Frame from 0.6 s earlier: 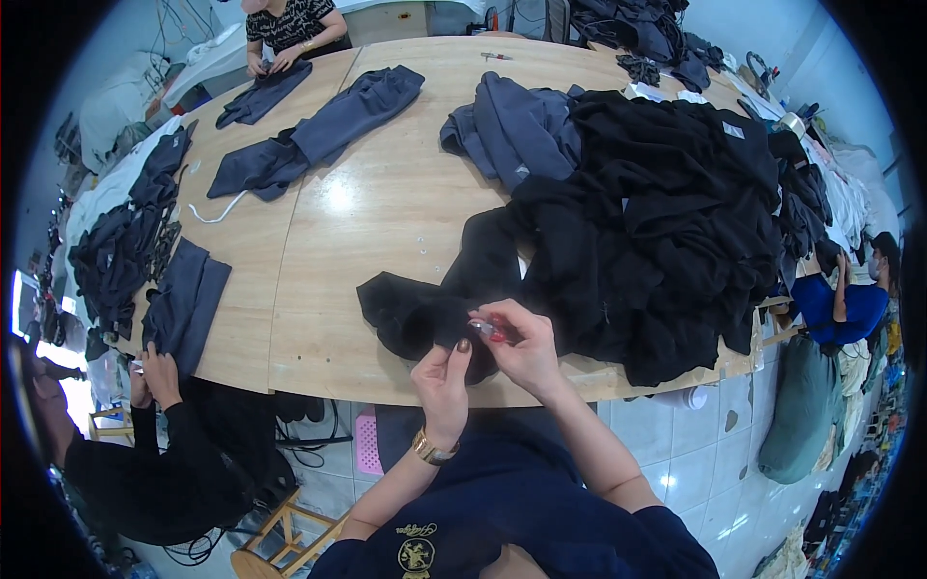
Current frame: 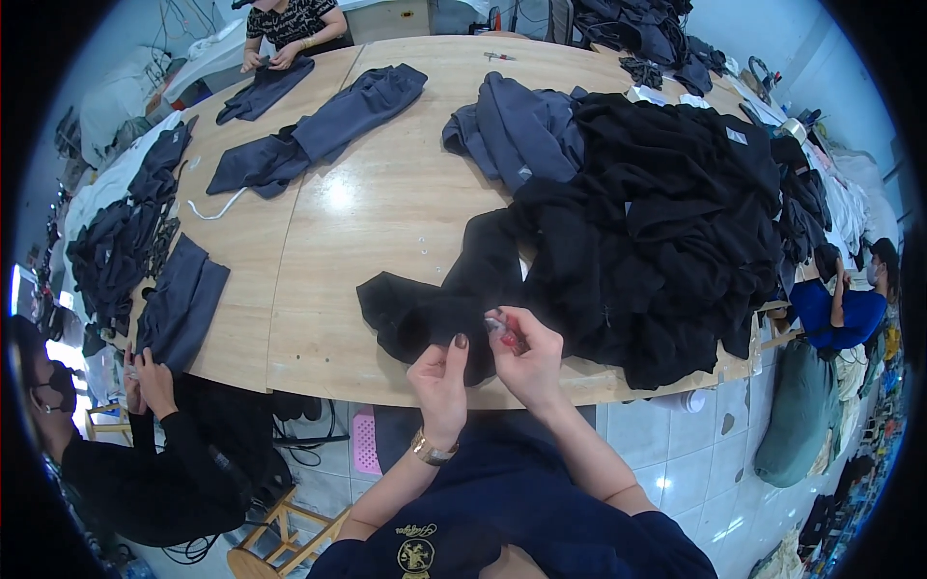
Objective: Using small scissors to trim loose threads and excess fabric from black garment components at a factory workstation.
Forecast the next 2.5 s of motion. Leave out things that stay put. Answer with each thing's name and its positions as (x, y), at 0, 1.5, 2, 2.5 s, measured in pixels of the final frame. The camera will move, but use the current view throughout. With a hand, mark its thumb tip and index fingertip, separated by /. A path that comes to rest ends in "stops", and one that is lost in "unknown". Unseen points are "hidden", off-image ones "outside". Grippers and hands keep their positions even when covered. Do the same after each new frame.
small red thread snips: (503, 331) (488, 324) (514, 316) (508, 323)
left hand: (458, 342)/(466, 345) (469, 345)/(474, 340) (452, 333)/(465, 325) (451, 334)/(463, 326)
right hand: (489, 328)/(492, 317) (484, 328)/(489, 320) (490, 328)/(489, 334) (483, 331)/(487, 336)

